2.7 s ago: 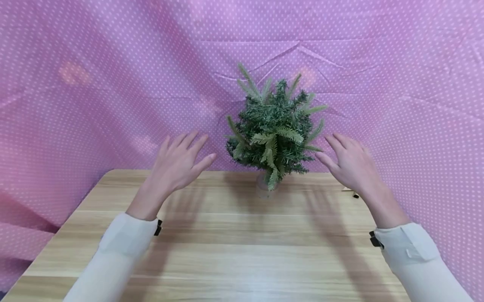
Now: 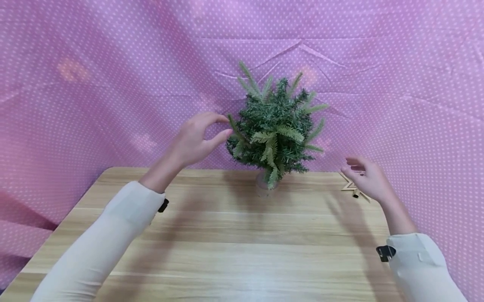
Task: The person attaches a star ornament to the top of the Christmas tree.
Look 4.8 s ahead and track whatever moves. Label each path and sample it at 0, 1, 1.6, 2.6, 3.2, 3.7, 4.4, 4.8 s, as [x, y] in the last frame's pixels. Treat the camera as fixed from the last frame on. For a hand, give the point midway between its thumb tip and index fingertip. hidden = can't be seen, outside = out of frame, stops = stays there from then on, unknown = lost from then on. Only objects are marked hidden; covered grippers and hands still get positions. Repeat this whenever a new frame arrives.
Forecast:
left hand: [228, 128] [244, 119] [251, 116] [263, 112] [264, 118] stops
right hand: [340, 163] [347, 174] [352, 179] [355, 181] [361, 180] [363, 186] [363, 189] [365, 190]

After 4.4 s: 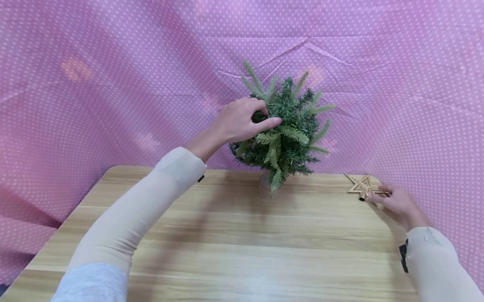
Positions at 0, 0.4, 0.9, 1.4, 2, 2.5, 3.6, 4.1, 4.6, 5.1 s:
gold star tree topper: [365, 187] [365, 188] [364, 188] [366, 189] [363, 185] [360, 178] [357, 163] [354, 154] [352, 148] [353, 139]
right hand: [369, 191] [371, 193] [371, 195] [372, 195] [369, 191] [366, 185] [363, 169] [360, 161] [358, 156] [360, 148]

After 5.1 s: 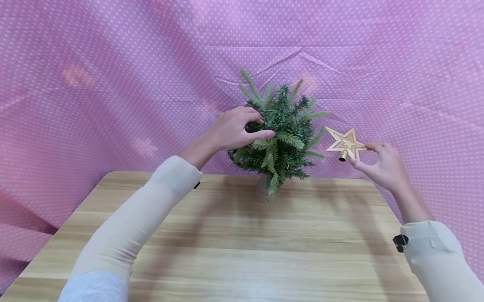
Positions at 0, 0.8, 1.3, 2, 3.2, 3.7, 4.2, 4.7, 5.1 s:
gold star tree topper: [346, 143] [346, 132] [345, 124] [345, 107] [336, 81] [334, 75] [328, 72] [322, 71] [319, 69]
right hand: [354, 152] [353, 141] [354, 134] [352, 120] [342, 96] [338, 90] [334, 86] [328, 84] [323, 83]

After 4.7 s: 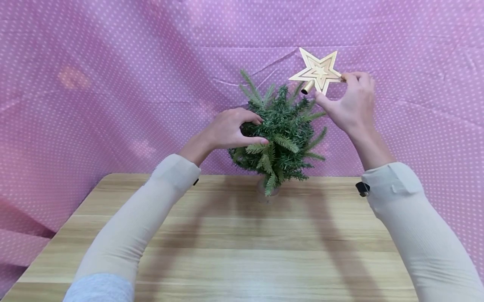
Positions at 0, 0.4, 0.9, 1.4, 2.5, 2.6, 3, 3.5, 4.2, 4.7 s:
gold star tree topper: [318, 71] [315, 69] [311, 67] [304, 65] [299, 65] stops
right hand: [324, 84] [320, 83] [316, 80] [310, 78] [303, 78] stops

